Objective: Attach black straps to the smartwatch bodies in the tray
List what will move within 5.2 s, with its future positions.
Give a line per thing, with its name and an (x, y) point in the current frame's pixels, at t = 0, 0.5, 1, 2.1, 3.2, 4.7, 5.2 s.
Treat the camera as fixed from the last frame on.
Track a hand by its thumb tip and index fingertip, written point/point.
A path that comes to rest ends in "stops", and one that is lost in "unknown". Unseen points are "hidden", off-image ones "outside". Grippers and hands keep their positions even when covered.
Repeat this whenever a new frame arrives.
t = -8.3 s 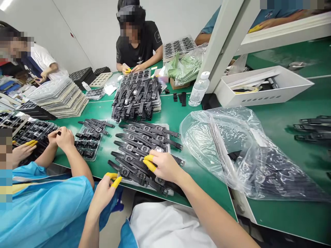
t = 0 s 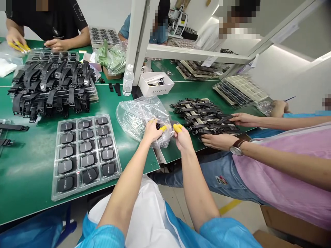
clear plastic bag: (144, 118) (138, 117) (139, 116) (148, 113) stops
bundle of black straps: (159, 127) (145, 120) hidden (135, 127) (134, 133) stops
left hand: (166, 127)/(161, 120) (134, 115)/(147, 113) unknown
right hand: (172, 123)/(175, 130) (143, 109)/(149, 115) (155, 97)/(161, 104) (142, 135)/(142, 128) unknown

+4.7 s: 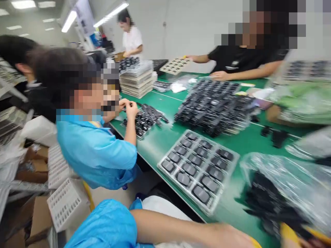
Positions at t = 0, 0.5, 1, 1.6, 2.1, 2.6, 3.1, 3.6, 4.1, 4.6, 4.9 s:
black smartwatch body: (225, 154) (225, 154) (225, 147) (235, 154) (234, 152) (236, 155) (240, 156) (236, 156) (216, 125) (239, 156) (239, 159)
black watch strap: hidden (280, 211) outside (266, 165) (263, 164) (260, 164) (263, 164) (261, 165) (237, 143) (244, 169) (244, 170)
left hand: outside (245, 183)/(255, 181) (232, 147)/(231, 148) (239, 154)/(252, 151) (240, 151)/(255, 151) (237, 154)/(260, 157) (244, 156)/(260, 156) (246, 157)/(254, 155) (233, 122)/(218, 123) (240, 156)/(257, 157) (235, 156)/(259, 161)

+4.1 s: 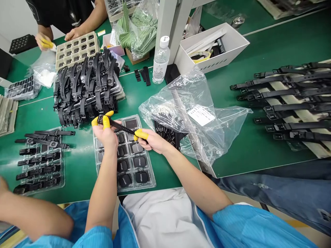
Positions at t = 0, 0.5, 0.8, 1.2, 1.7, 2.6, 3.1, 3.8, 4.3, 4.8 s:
black smartwatch body: (102, 120) (137, 126) (138, 129) (139, 129) (139, 127) (130, 124) (130, 123) hidden hidden hidden
black smartwatch body: (114, 128) (114, 128) (114, 128) (114, 128) (114, 128) hidden hidden (129, 126) (135, 129) (136, 128)
black watch strap: (123, 128) (143, 141) (143, 142) (144, 141) (142, 144) (139, 126) (143, 127) hidden hidden hidden
black watch strap: hidden hidden hidden hidden hidden hidden hidden (145, 129) (146, 139) (147, 136)
left hand: (103, 114)/(100, 118) (136, 129)/(143, 120) (135, 131)/(145, 123) (138, 131)/(145, 121) (139, 133)/(144, 122) (117, 123)/(119, 120) (114, 132)/(116, 130) (131, 127)/(131, 120) (132, 132)/(142, 122) (133, 131)/(141, 122)
right hand: (133, 133)/(137, 139) (138, 129)/(142, 131) (138, 133)/(143, 134) (140, 130)/(147, 132) (139, 130)/(145, 133) (146, 126)/(145, 125) (171, 135)/(172, 127) (142, 132)/(147, 129) (138, 135)/(140, 136) (140, 132)/(142, 134)

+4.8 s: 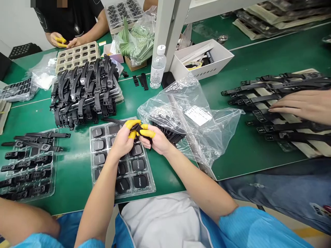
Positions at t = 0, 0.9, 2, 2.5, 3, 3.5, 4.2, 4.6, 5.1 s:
black smartwatch body: (136, 127) (137, 129) (104, 122) (88, 125) (137, 130) (138, 128) (138, 134) (136, 131) (133, 130)
black watch strap: (146, 136) (146, 136) (125, 132) (116, 129) (144, 137) (143, 135) (142, 140) (143, 141) (141, 137)
left hand: (132, 131)/(140, 122) (135, 132)/(141, 124) (107, 117)/(101, 121) (98, 116)/(93, 121) (134, 132)/(143, 122) (136, 132)/(143, 122) (136, 137)/(143, 129) (135, 132)/(142, 126) (136, 131)/(141, 123)
right hand: (139, 131)/(141, 133) (140, 129)/(144, 133) (134, 138)/(138, 143) (139, 135)/(142, 136) (137, 136)/(140, 135) (140, 131)/(143, 132) (137, 134)/(143, 135) (141, 132)/(143, 132) (140, 129)/(142, 131)

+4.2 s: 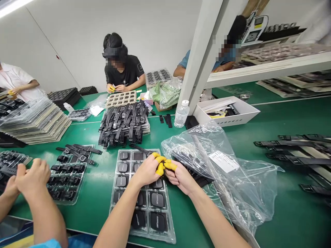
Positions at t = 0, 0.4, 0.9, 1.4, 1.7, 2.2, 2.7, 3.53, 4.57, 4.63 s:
black smartwatch body: (161, 165) (160, 161) (159, 160) (144, 152) (138, 153) stops
black smartwatch body: (124, 156) (124, 156) (124, 156) hidden hidden hidden hidden (152, 156) (158, 163) (159, 163)
black watch strap: (165, 172) (167, 173) (165, 169) (158, 158) (153, 159) (151, 157) (151, 157) hidden hidden hidden
left hand: (160, 167)/(167, 161) (160, 162)/(167, 158) (161, 162)/(166, 155) (138, 152)/(142, 148) (130, 152)/(133, 154) (132, 147)/(133, 146) (123, 155)/(125, 151) (153, 158)/(152, 155) (161, 166)/(160, 162) (162, 167)/(161, 162)
right hand: (163, 164)/(167, 167) (166, 163)/(168, 164) (166, 160)/(167, 162) (164, 162)/(166, 167) (169, 161)/(168, 163) (179, 156)/(177, 156) (176, 160)/(171, 159) (177, 161)/(174, 159) unknown

